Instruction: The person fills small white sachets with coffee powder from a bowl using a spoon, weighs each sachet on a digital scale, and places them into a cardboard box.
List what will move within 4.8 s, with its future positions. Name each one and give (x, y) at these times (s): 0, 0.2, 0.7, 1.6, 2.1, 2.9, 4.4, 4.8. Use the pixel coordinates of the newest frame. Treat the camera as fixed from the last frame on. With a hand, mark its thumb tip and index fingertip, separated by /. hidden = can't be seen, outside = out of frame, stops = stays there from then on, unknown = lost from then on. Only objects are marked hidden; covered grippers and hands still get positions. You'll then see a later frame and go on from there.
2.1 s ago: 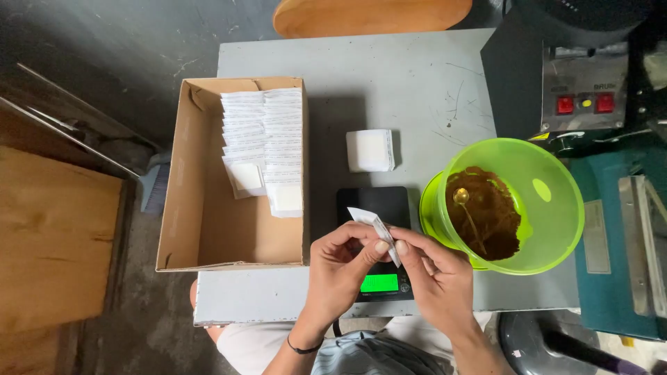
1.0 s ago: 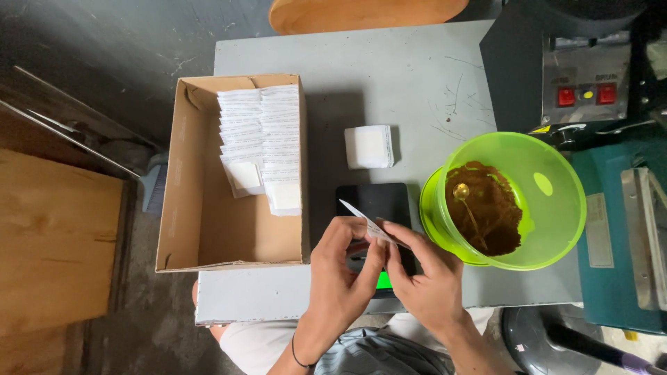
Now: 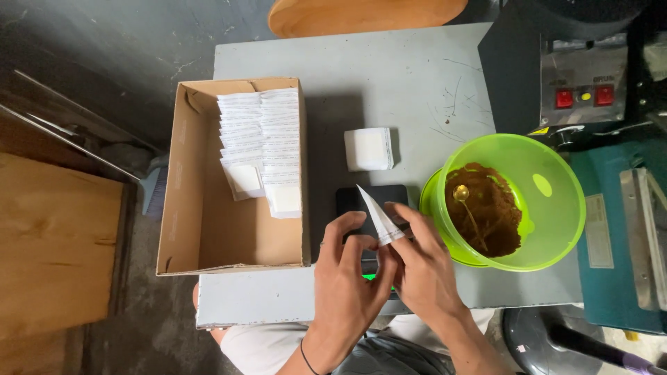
small white filter sachet: (379, 219) (383, 222) (388, 244) (395, 240) (413, 239) (423, 246) (447, 260) (449, 260)
left hand: (385, 249)/(371, 246) (391, 256)/(377, 255) (373, 246)/(390, 213) (408, 266)/(398, 221) (420, 252)/(417, 217) (427, 261)/(428, 222) (442, 273)/(455, 242) (445, 274)/(455, 242)
right hand: (390, 244)/(382, 219) (399, 252)/(382, 217) (398, 254)/(411, 261) (394, 261)/(400, 253) (504, 208)/(496, 225) (487, 221)/(495, 233) (488, 202)/(473, 190) (543, 194)/(524, 188)

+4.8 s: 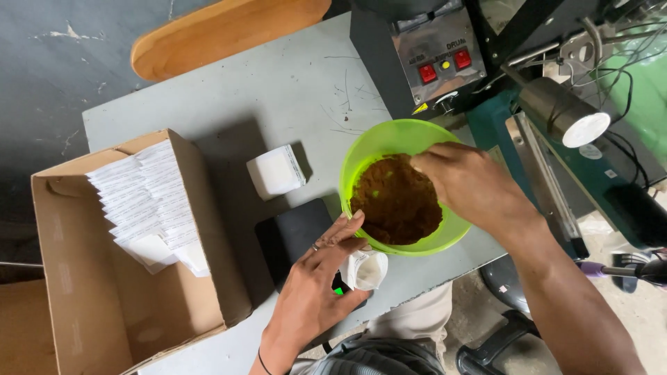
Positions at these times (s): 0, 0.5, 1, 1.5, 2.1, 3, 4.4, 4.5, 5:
small white filter sachet: (365, 270) (363, 267) (349, 248) (347, 218) (356, 215) (345, 224) (344, 222) stops
small gold spoon: hidden (432, 194) (403, 196) (429, 167) (389, 219) (393, 194) (421, 182) (419, 177) (410, 188)
left hand: (366, 284)/(364, 251) (364, 275)/(363, 243) (361, 258)/(349, 225) (361, 232)/(335, 202) (371, 230)/(346, 199) (361, 241)/(334, 210) (360, 237)/(334, 210) (356, 237)/(329, 211) (355, 240)/(325, 211)
right hand: (436, 169)/(418, 169) (435, 183)/(427, 179) (420, 183)/(409, 180) (462, 144)/(452, 142) (420, 223)/(397, 222) (405, 181)/(395, 184) (473, 169)/(464, 159) (451, 161)/(445, 154) (434, 176)/(422, 173)

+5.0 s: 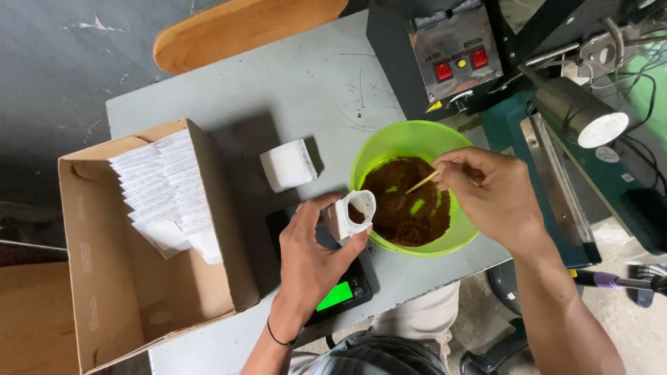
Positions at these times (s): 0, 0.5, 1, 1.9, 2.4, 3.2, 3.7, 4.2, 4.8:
small white filter sachet: (350, 215) (355, 210) (337, 228) (307, 238) (305, 238) (301, 240) (317, 234) (326, 226) (348, 232)
small gold spoon: (422, 182) (419, 176) (409, 189) (397, 187) (392, 191) (390, 193) (404, 179) (414, 183) (371, 222)
left hand: (365, 231)/(337, 201) (374, 226)/(346, 194) (354, 242)/(330, 216) (315, 250)/(297, 227) (324, 254)/(290, 222) (309, 267)/(275, 227) (301, 258)/(301, 205) (329, 244)/(318, 209) (347, 249)/(335, 212)
right hand: (446, 172)/(435, 168) (457, 157)/(448, 145) (463, 187)/(457, 178) (421, 183)/(415, 176) (413, 185)/(408, 180) (410, 188)/(405, 183) (431, 177)/(427, 170) (467, 183)/(464, 173) (392, 215)/(387, 204)

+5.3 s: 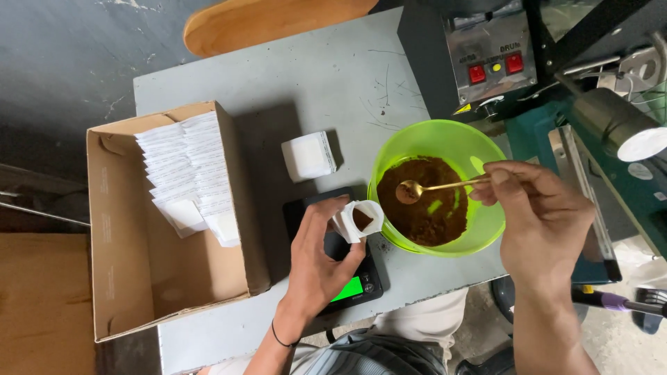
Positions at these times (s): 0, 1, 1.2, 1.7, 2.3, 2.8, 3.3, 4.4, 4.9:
small white filter sachet: (359, 220) (325, 227) (321, 227) (321, 227) (333, 225) (336, 223) (350, 230) (329, 228) (322, 232)
small gold spoon: (444, 185) (409, 194) (407, 195) (408, 197) (417, 184) (427, 182) (368, 232) (412, 197) (409, 205)
left hand: (360, 238)/(347, 205) (319, 241)/(302, 211) (300, 247)/(286, 217) (319, 252)/(286, 217) (324, 245)/(317, 200) (339, 243)/(328, 212) (350, 246)/(336, 218) (323, 248)/(316, 212) (303, 250)/(294, 217)
right hand: (499, 170)/(491, 164) (432, 193)/(426, 186) (430, 192)/(424, 185) (428, 197)/(422, 188) (444, 184)/(440, 175) (467, 185)/(467, 175) (386, 236)/(379, 234) (434, 196)/(427, 185) (429, 198)/(421, 192)

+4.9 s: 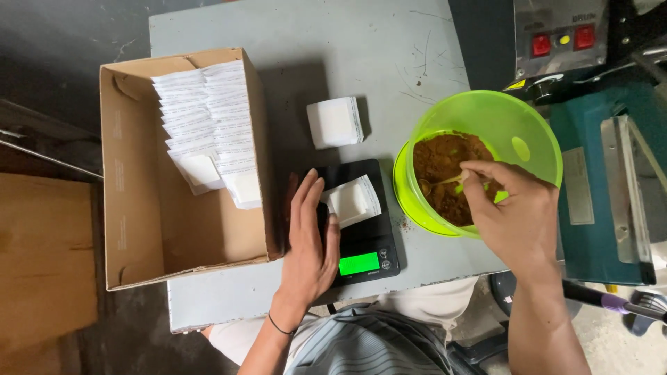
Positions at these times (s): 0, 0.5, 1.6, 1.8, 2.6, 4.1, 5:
small white filter sachet: (351, 201) (351, 201) (361, 193) (373, 192) (392, 197) (355, 200) (346, 197)
small gold spoon: (447, 181) (444, 181) (491, 160) (493, 170) (446, 190) hidden (448, 196)
left hand: (330, 218)/(323, 182) (322, 223)/(300, 187) (356, 217)/(350, 178) (374, 212)/(363, 175) (392, 216)/(380, 182) (351, 220)/(343, 184) (312, 224)/(294, 189)
right hand: (472, 176)/(462, 169) (468, 176)/(459, 169) (530, 175)/(531, 163) (555, 178)/(547, 170) (487, 185)/(481, 176) (404, 223)/(397, 220) (397, 216)/(390, 187)

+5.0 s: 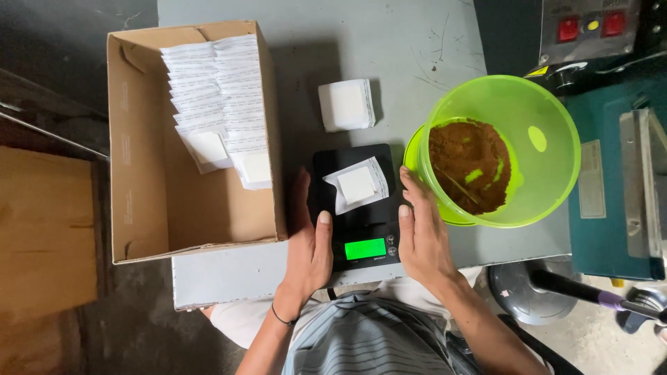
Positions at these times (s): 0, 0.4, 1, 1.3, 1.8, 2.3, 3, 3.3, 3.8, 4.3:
small white filter sachet: (356, 184) (356, 184) (354, 189) (369, 191) (393, 190) (395, 192) (395, 189) (402, 189) (402, 182) (408, 182)
small gold spoon: (459, 187) (459, 187) (459, 187) (459, 187) (458, 183) (458, 179) (480, 152) (481, 144) (483, 146) (466, 163)
left hand: (321, 211)/(303, 175) (330, 217)/(313, 180) (355, 218)/(332, 181) (369, 215)/(344, 164) (403, 206)/(398, 171) (407, 207)/(401, 171) (405, 203)/(400, 174) (410, 206)/(404, 162) (411, 204)/(400, 157) (420, 200)/(405, 165)
right hand: (407, 206)/(401, 175) (402, 205)/(398, 175) (380, 191)/(384, 185) (368, 200)/(373, 202) (454, 169)/(450, 155) (472, 191)/(483, 198) (474, 142)/(468, 140) (486, 130)/(482, 140) (509, 124)/(500, 134) (491, 171)/(488, 153)

